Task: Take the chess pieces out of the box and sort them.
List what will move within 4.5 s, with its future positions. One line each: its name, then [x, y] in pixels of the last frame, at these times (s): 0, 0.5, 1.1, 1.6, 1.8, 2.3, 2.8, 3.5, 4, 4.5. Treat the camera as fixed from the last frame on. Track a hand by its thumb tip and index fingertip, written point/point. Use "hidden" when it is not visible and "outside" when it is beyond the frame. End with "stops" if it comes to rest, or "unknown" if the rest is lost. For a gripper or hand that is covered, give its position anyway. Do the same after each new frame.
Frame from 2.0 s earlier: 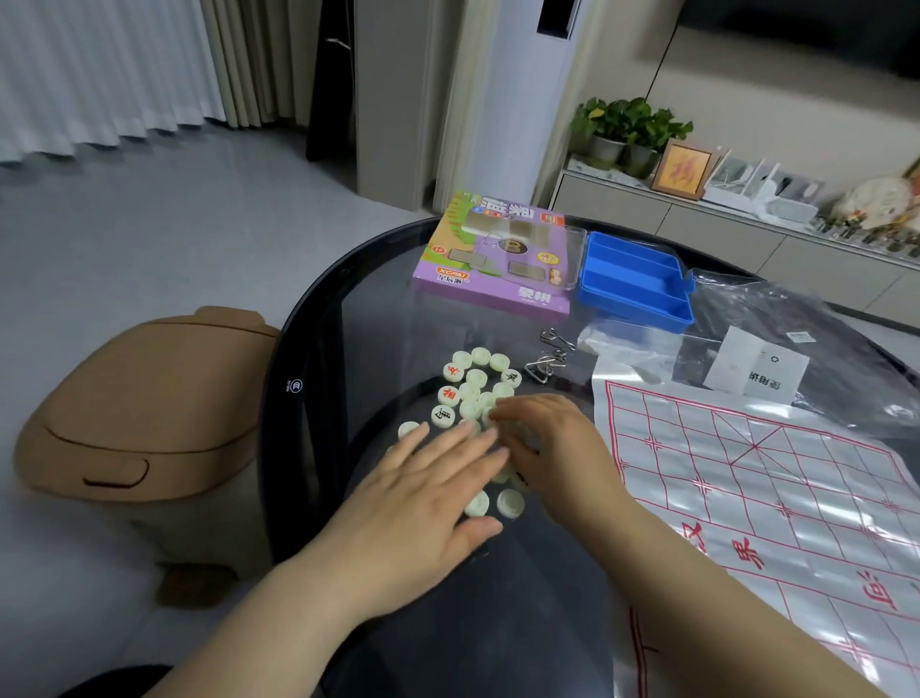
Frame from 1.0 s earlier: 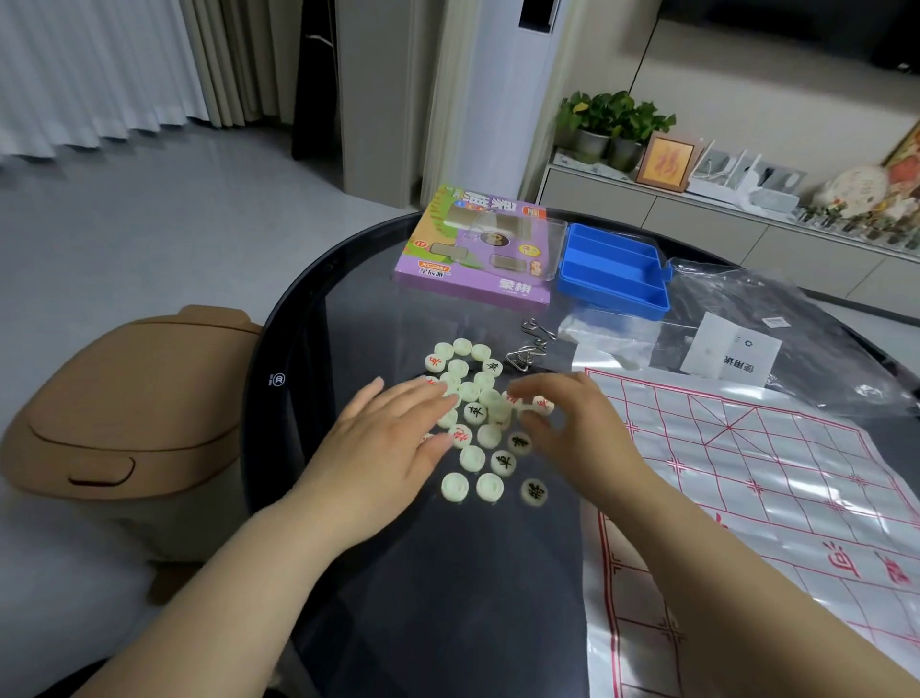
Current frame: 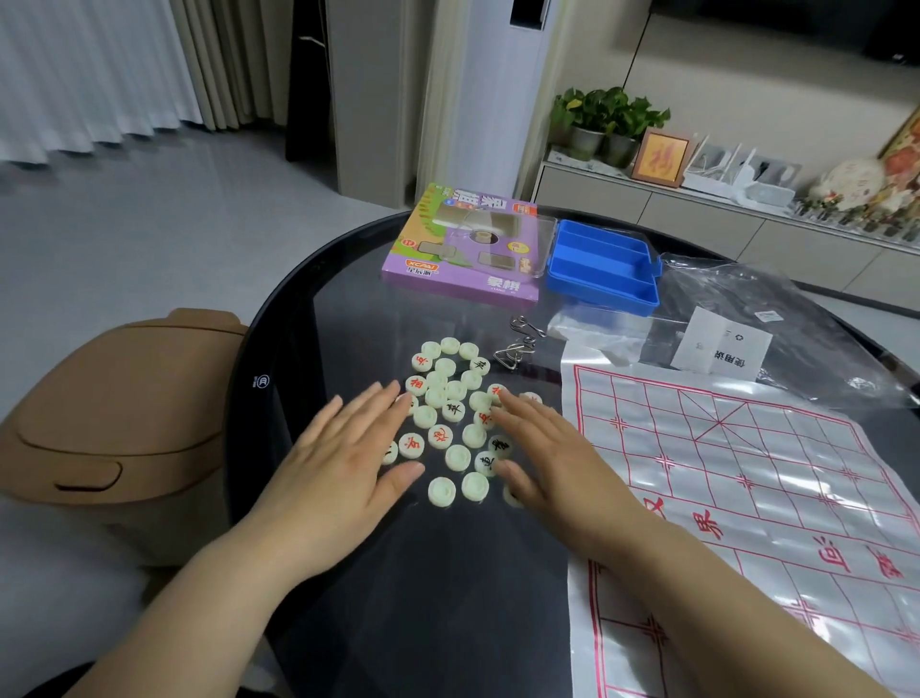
pale round chess piece, black 將: [513, 495] [513, 495] [513, 495] [513, 495] [491, 583] [489, 609] stops
pale round chess piece, red character: hidden hidden hidden hidden hidden [403, 504] [395, 494] [416, 489] [340, 366] [335, 352]
pale round chess piece, red character: hidden hidden hidden hidden hidden [450, 472] [469, 474] [469, 470] [454, 470] [367, 357]
left hand: [406, 480]/[406, 362] [444, 504]/[436, 478] [469, 562]/[467, 494] [419, 492]/[423, 455] [415, 517]/[419, 455] [430, 500]/[440, 428] [391, 469]/[400, 407] [415, 523]/[425, 485] [338, 355]/[340, 325] [327, 353]/[328, 351]
right hand: [499, 460]/[476, 395] [537, 468]/[496, 415] [520, 543]/[481, 480] [494, 509]/[466, 445] [494, 578]/[470, 558] [436, 474]/[440, 433] [469, 443]/[481, 468] [474, 459]/[471, 441] [434, 461]/[439, 444] [358, 349]/[366, 343]

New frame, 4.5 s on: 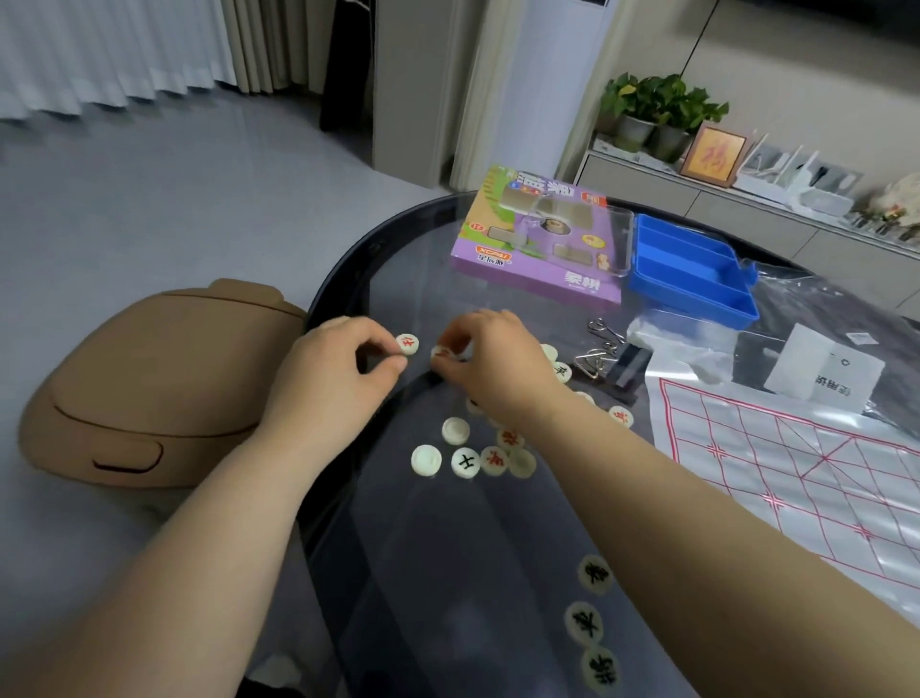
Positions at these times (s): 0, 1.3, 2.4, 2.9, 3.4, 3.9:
pale round chess piece, black 卒: [520, 462] [544, 471] [553, 518] [563, 557] stops
pale round chess piece, black 車: [425, 461] [436, 495] [536, 607] stops
pale round chess piece, black 士: [466, 462] [466, 462] [466, 462] [464, 459] [453, 525] [453, 525]
pale round chess piece, red character: [456, 430] [456, 430] [456, 430] [456, 430] [469, 456] hidden
left hand: [403, 346]/[403, 343] [444, 471]/[460, 474] [593, 644]/[587, 589] [493, 455]/[485, 419] [487, 439]/[483, 393] [444, 408]/[445, 408]
right hand: [432, 343]/[437, 336] [541, 447]/[529, 423] [555, 508]/[518, 484] [530, 471]/[499, 437] [480, 455]/[477, 426] [477, 458]/[471, 437]

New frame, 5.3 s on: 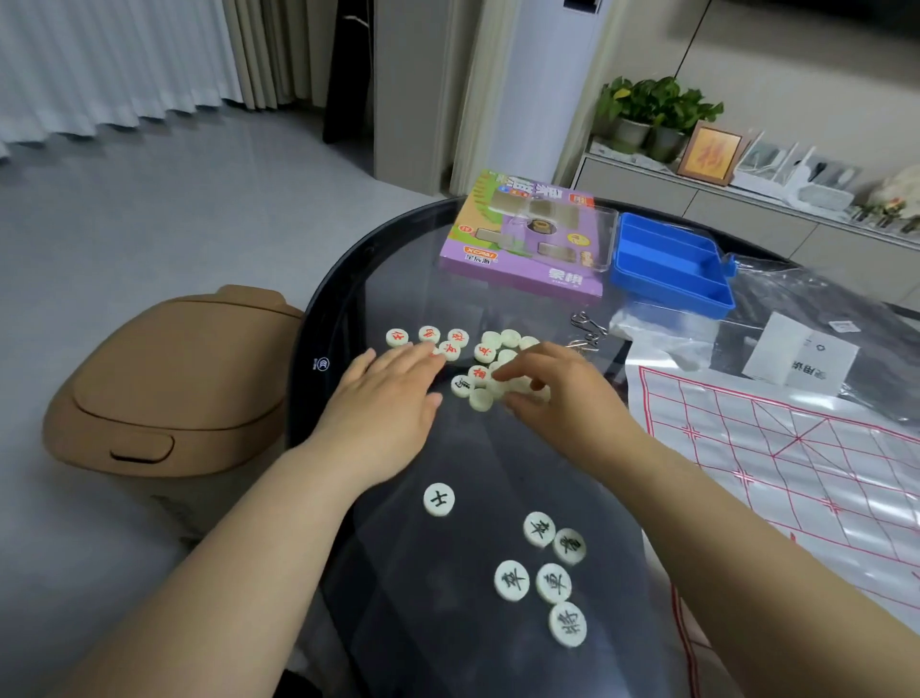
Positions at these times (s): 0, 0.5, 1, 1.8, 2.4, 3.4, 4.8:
pale round chess piece, black 馬: [461, 386] [458, 392] [443, 418] [510, 536] stops
pale round chess piece, black 象: [482, 399] [486, 400] [505, 392] [532, 456] [555, 511] stops
pale round chess piece, black 卒: [525, 409] [525, 409] [525, 409] [525, 409] [525, 402] [505, 505] [505, 505]
pale round chess piece, red character: hidden hidden hidden hidden hidden [547, 442] [402, 371]
left hand: [440, 372]/[448, 320] [451, 419]/[454, 397] [452, 404]/[466, 358] [531, 575]/[523, 549] [544, 402]/[547, 364] [560, 468]/[537, 450] [414, 352]/[406, 331]
right hand: [500, 383]/[485, 360] [486, 436]/[498, 417] [498, 390]/[491, 393] [524, 488]/[506, 472] [546, 458]/[544, 442] [566, 429]/[555, 421] [464, 398]/[462, 393]

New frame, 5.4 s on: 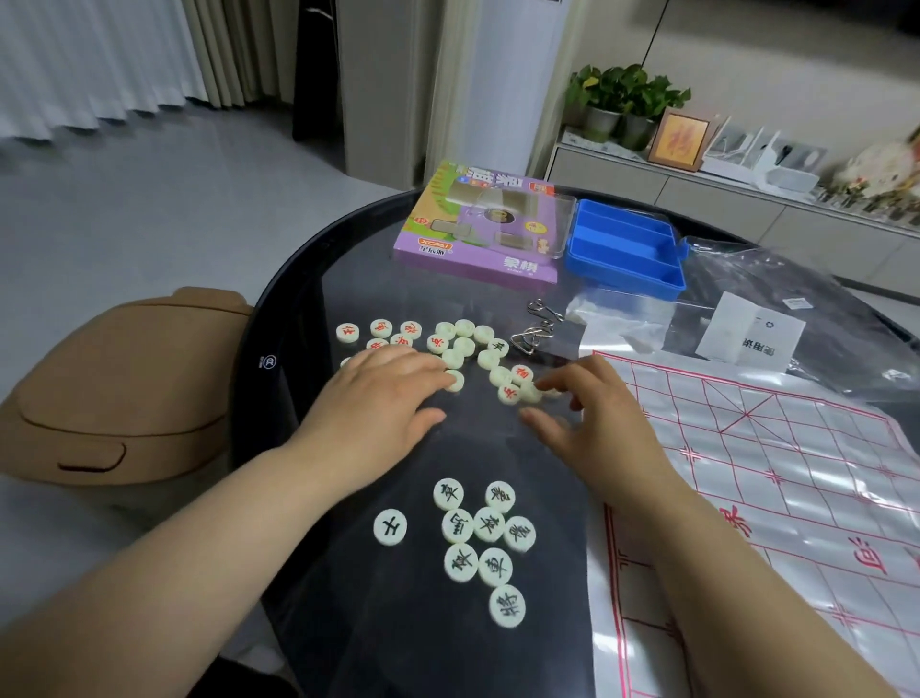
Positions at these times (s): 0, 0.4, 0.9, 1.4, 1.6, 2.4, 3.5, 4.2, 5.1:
pale round chess piece, black 車: hidden [542, 415] [532, 423] [507, 449] [503, 451] [507, 475] stops
pale round chess piece, black 炮: hidden hidden hidden hidden hidden hidden hidden [405, 430] [417, 491]
pale round chess piece, red character: [509, 393] [509, 393] [509, 393] [509, 393] [509, 393] [508, 394] [513, 408] [447, 392] hidden
left hand: [435, 431]/[441, 401] [467, 378]/[479, 351] [449, 391]/[471, 367] [450, 367]/[456, 343] [444, 363]/[449, 347] [454, 432]/[478, 441] [525, 377]/[519, 364] [432, 388]/[425, 406] [506, 390]/[504, 359]
right hand: [514, 406]/[528, 379] [539, 407]/[527, 396] [535, 403]/[517, 390] [496, 443]/[477, 420] [490, 448]/[475, 432] [526, 404]/[512, 405] [512, 401]/[507, 380] [454, 376]/[455, 352] [539, 375]/[529, 370]

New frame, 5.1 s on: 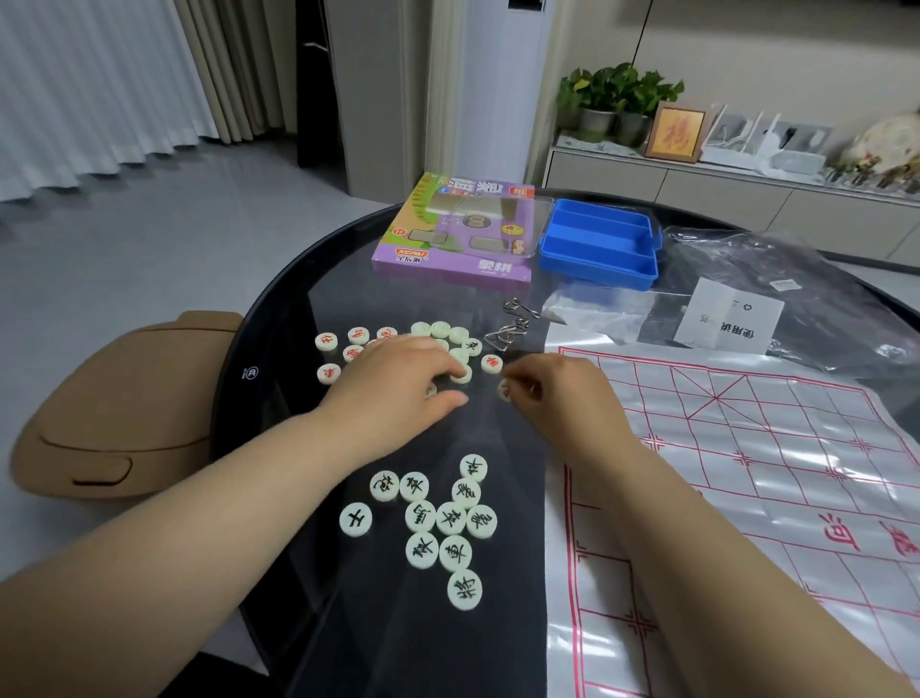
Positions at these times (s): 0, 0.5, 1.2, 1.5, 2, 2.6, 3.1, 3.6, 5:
pale round chess piece, black 卒: hidden hidden hidden hidden hidden [459, 351] [490, 389] [514, 406] [500, 431]
pale round chess piece, red character: [460, 374] [438, 397] [402, 435] [389, 448] [373, 408] hidden hidden hidden hidden
pale round chess piece, red character: [492, 363] [492, 363] [492, 363] [487, 364] [419, 385] [400, 375] stops
pale round chess piece, red character: [506, 389] [515, 410] [516, 394] [495, 394] [459, 393] [415, 392] stops
left hand: [472, 385]/[473, 356] [474, 348]/[483, 342] [407, 423]/[423, 398] [390, 427]/[410, 400] [371, 408]/[376, 398] [397, 371]/[389, 359] [449, 352]/[428, 332] [442, 342]/[448, 337] [407, 419]/[422, 405]
right hand: [506, 369]/[500, 365] [513, 387]/[503, 370] [510, 386]/[488, 349] [510, 381]/[481, 356] [423, 387]/[409, 371] [455, 363]/[454, 342] [481, 366]/[485, 365] [515, 395]/[501, 385] [483, 428]/[477, 412]

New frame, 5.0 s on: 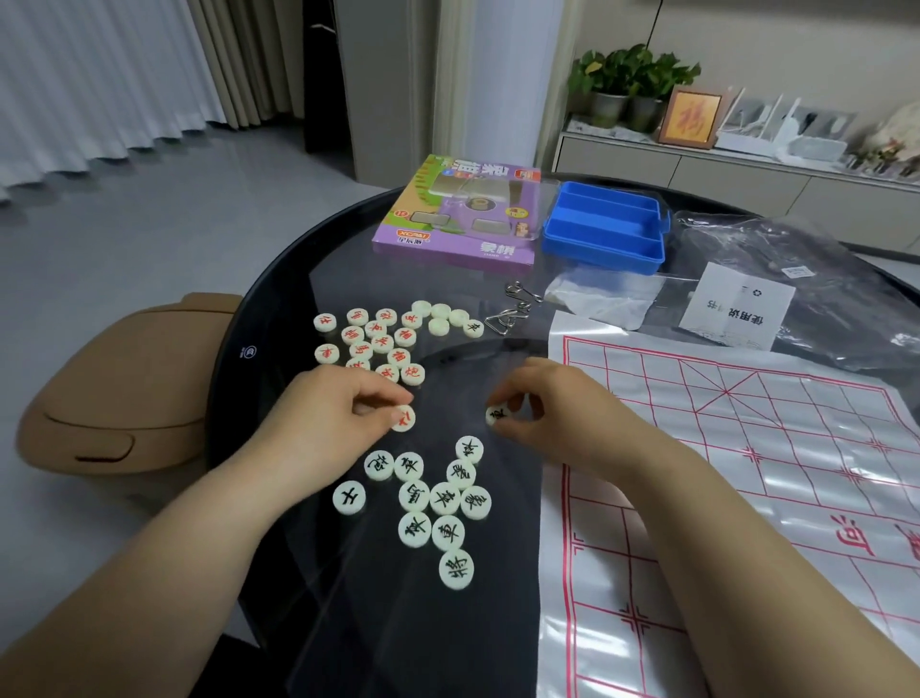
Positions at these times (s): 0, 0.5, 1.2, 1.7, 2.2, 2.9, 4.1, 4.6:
pale round chess piece, black 卒: [497, 414] [474, 437] stops
pale round chess piece, black character: [473, 328] [473, 328] [474, 330] [484, 406] [491, 431] stops
pale round chess piece, red character: [402, 417] [369, 384] [366, 385] [366, 385] [366, 385] hidden hidden hidden
pale round chess piece, black character: hidden hidden hidden hidden [439, 340] [443, 364] [498, 378] hidden
pale round chess piece: hidden hidden hidden hidden [438, 328] [418, 362] [477, 385] [472, 378]
left hand: [402, 400]/[418, 387] [366, 367]/[374, 357] [449, 301]/[458, 264] [449, 307]/[457, 297] [458, 354]/[465, 317] [425, 362]/[437, 320] [467, 375]/[488, 373] [481, 367]/[471, 361]
right hand: [480, 411]/[474, 395] [464, 426]/[449, 409] [469, 322]/[474, 303] [470, 398]/[471, 380] [499, 392]/[486, 385] [446, 356]/[430, 336] [499, 361]/[485, 352] [502, 372]/[493, 356]

